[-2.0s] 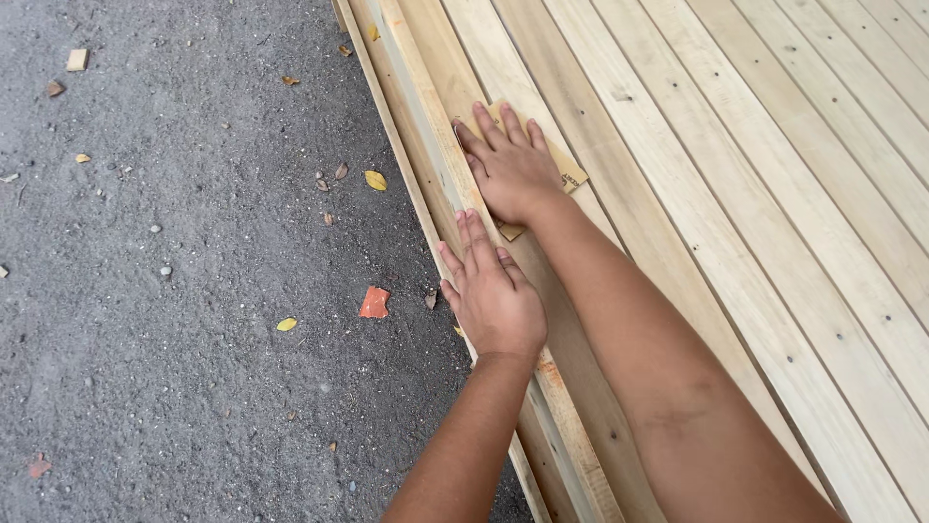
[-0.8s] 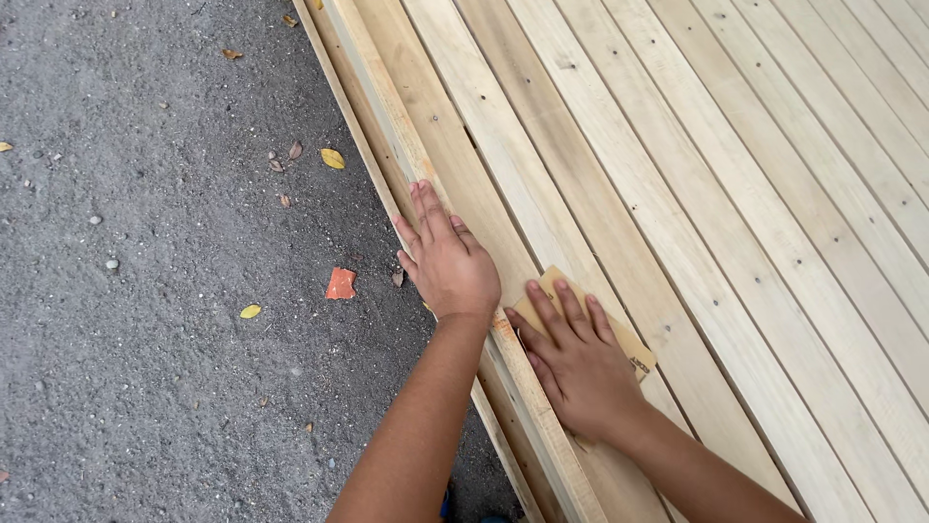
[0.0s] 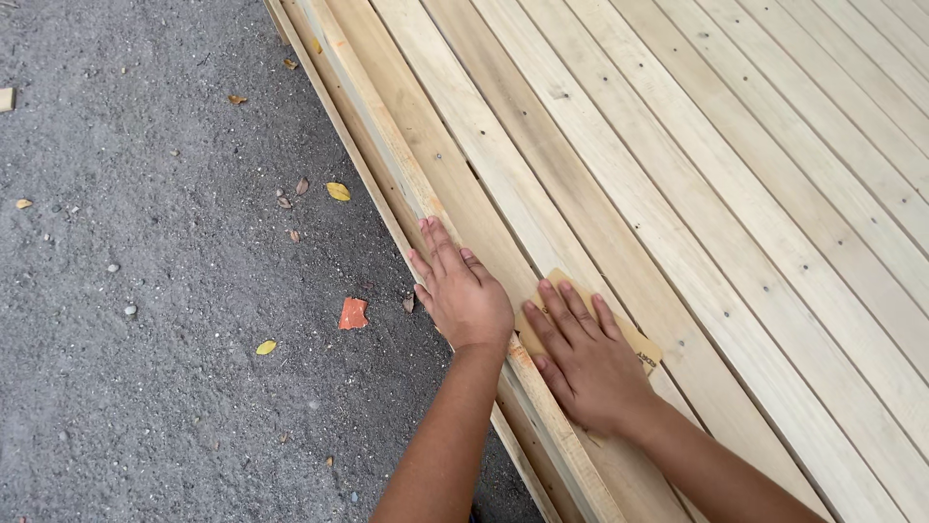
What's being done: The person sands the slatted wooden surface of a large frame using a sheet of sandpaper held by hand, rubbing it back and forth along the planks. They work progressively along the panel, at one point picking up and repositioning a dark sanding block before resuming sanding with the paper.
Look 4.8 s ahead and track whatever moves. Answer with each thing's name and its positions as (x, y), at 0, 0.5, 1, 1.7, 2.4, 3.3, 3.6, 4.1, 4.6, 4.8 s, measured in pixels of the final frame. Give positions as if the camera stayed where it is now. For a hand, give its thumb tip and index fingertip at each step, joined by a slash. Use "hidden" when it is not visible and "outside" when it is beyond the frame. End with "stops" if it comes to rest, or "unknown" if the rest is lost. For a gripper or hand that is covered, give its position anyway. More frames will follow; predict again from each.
tan-backed sandpaper sheet with black grit: (586, 341) (573, 318) (643, 404) (575, 406) (586, 481) (456, 311) (444, 295) (480, 349) (543, 478) (455, 300)
left hand: (463, 250)/(429, 216) (458, 243)/(424, 208) (595, 366)/(570, 331) (455, 329)/(456, 304) (451, 324)/(461, 300) (451, 197)/(458, 172) (457, 194)/(469, 166) stops
right hand: (531, 349)/(520, 294) (508, 326)/(522, 258) (578, 410)/(595, 334) (503, 414)/(517, 347) (528, 465)/(569, 404) (429, 278)/(462, 285) (426, 272)/(457, 243) (478, 301)/(526, 290) (587, 427)/(661, 464) (449, 255)/(501, 250)

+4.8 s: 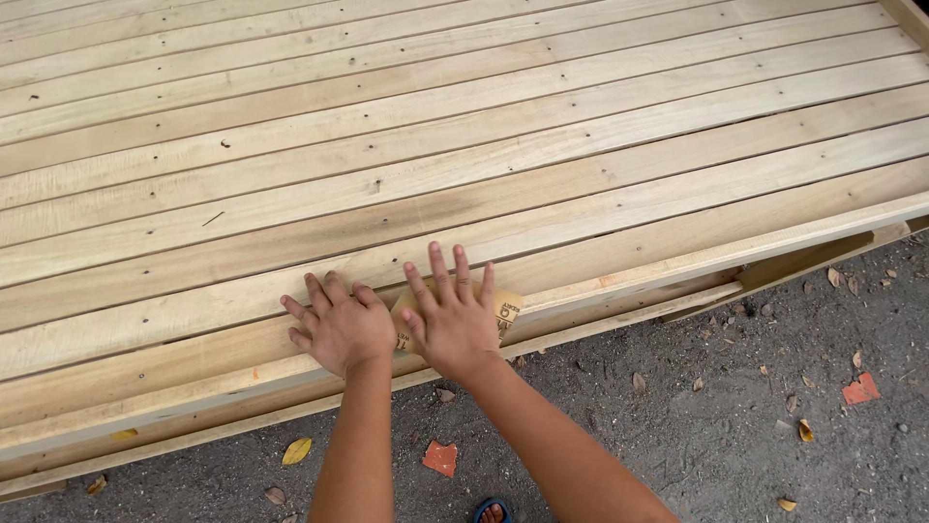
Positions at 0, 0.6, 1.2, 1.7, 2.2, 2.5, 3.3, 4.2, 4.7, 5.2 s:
tan-backed sandpaper sheet with black grit: (456, 315) (496, 302) (567, 289) (658, 283) (541, 297) (541, 287) (466, 304) (514, 263) (541, 238) (485, 302)
left hand: (358, 289)/(327, 275) (357, 292)/(330, 277) (358, 291)/(333, 278) (358, 293)/(332, 278) (363, 291)/(335, 274) (368, 292)/(339, 277) (367, 289)/(338, 270) (534, 290)/(504, 232) (494, 216)/(498, 221) (385, 281)/(359, 260)
right hand: (416, 309)/(423, 264) (454, 292)/(467, 247) (531, 272)/(570, 240) (614, 256)/(641, 221) (500, 286)/(497, 252) (491, 285)/(483, 249) (411, 322)/(399, 277) (522, 270)/(512, 228) (621, 239)/(564, 206) (494, 341)/(478, 281)

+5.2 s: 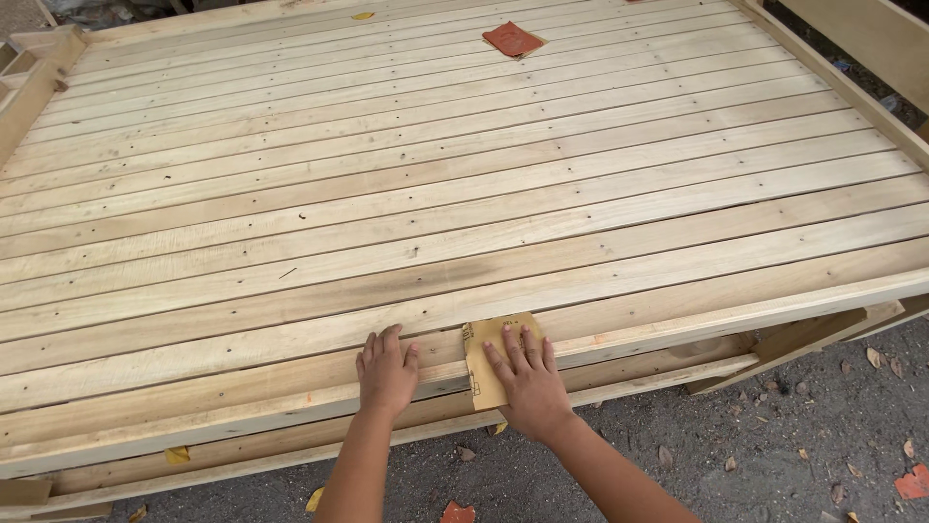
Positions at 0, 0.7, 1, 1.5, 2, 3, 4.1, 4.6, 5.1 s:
tan-backed sandpaper sheet with black grit: (504, 360) (490, 374) (500, 375) (504, 359) (473, 378) (585, 352) (651, 326) (627, 354) (663, 323)
left hand: (418, 336)/(398, 317) (432, 352)/(421, 327) (432, 350)/(421, 325) (428, 350)/(417, 326) (420, 354)/(408, 327) (438, 347)/(424, 319) (449, 345)/(437, 314) stops
right hand: (510, 396)/(498, 341) (472, 400)/(446, 349) (479, 398)/(449, 353) (506, 395)/(471, 355) (478, 401)/(460, 353) (569, 380)/(571, 323) (640, 357)/(639, 302) (629, 367)/(612, 313) (651, 368)/(641, 320)

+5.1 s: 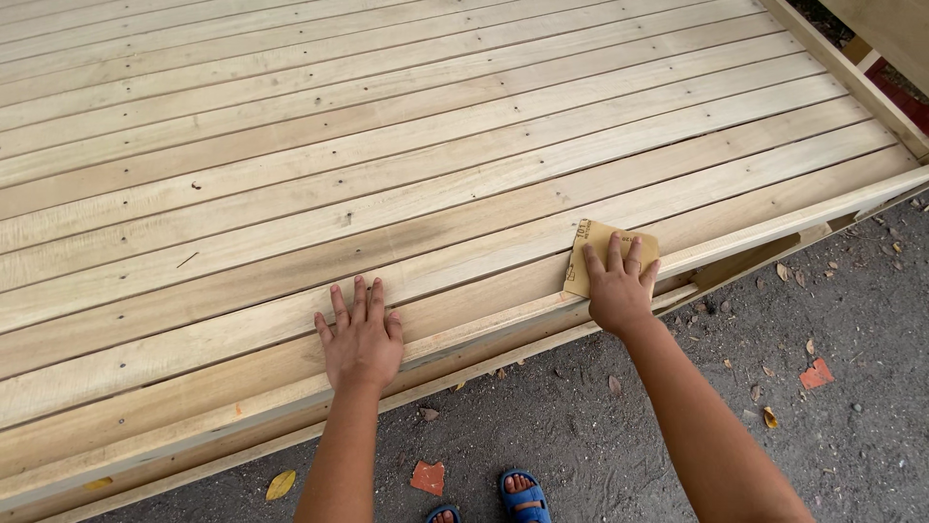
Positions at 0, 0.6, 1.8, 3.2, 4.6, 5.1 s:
tan-backed sandpaper sheet with black grit: (610, 263) (528, 305) (570, 285) (568, 291) (526, 314) (467, 338)
right hand: (601, 309)/(588, 262) (525, 330)/(507, 277) (546, 330)/(540, 271) (542, 275)/(553, 231) (473, 316)/(465, 266) (424, 339)/(417, 288)

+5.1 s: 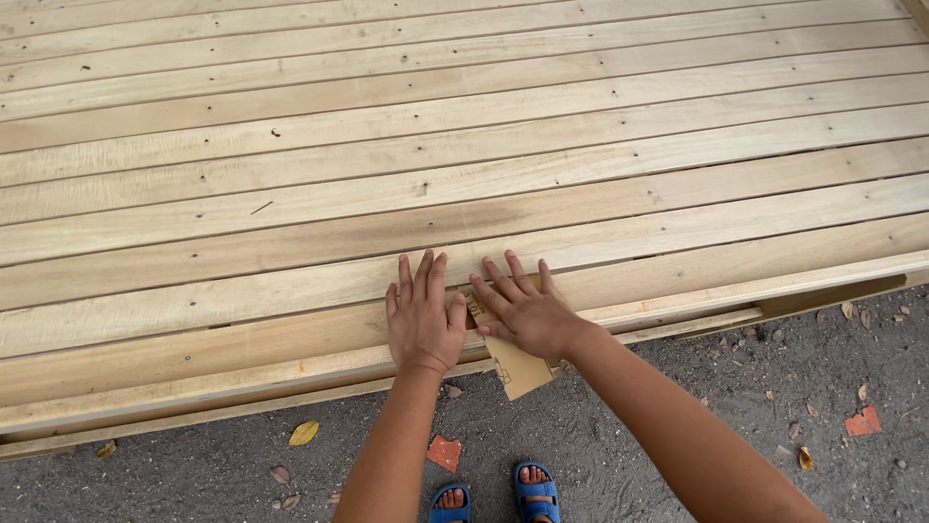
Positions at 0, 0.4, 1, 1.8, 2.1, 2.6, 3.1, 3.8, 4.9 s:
tan-backed sandpaper sheet with black grit: (521, 336) (508, 334) (513, 333) (511, 334) (522, 332) (513, 327) (601, 321) (592, 322) (576, 269)
left hand: (458, 296)/(439, 255) (444, 290)/(427, 254) (429, 298)/(398, 257) (435, 294)/(406, 262) (434, 296)/(406, 261) (426, 290)/(396, 257) (426, 293)/(398, 259) (488, 307)/(479, 258) (473, 279)/(457, 261)
right hand: (478, 330)/(474, 275) (466, 326)/(463, 278) (465, 322)/(468, 276) (470, 323)/(475, 279) (476, 319)/(484, 277) (471, 310)/(486, 268) (540, 299)/(581, 260) (576, 331)/(543, 284) (572, 306)/(580, 252)

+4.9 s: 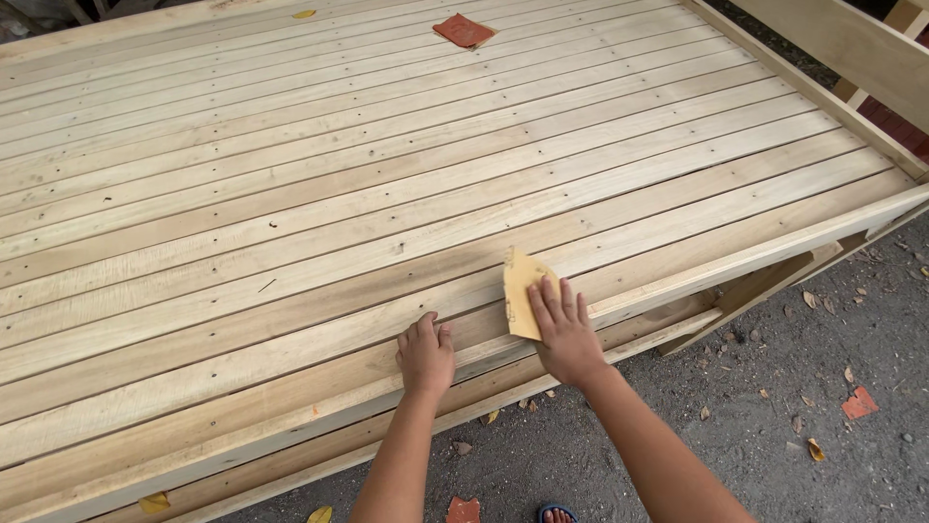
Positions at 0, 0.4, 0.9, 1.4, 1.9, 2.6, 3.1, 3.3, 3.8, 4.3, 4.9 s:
tan-backed sandpaper sheet with black grit: (534, 295) (539, 296) (477, 324) (476, 343) (559, 337) (548, 345) (489, 366) (601, 326) (514, 349) (537, 347) (508, 353)
left hand: (448, 318)/(433, 305) (441, 318)/(425, 305) (433, 322)/(418, 305) (438, 325)/(421, 308) (444, 328)/(431, 312) (437, 333)/(427, 319) (425, 328)/(413, 314) (433, 333)/(411, 315) (429, 329)/(402, 310) (444, 323)/(417, 306) (449, 329)/(423, 307)
right hand: (538, 327)/(535, 279) (526, 321)/(523, 286) (473, 364)/(461, 332) (457, 393)/(454, 352) (512, 355)/(534, 318) (497, 332)/(520, 296) (435, 360)/(450, 315) (552, 295)/(584, 266) (460, 338)/(474, 299) (481, 331)/(500, 293) (446, 350)/(449, 309)

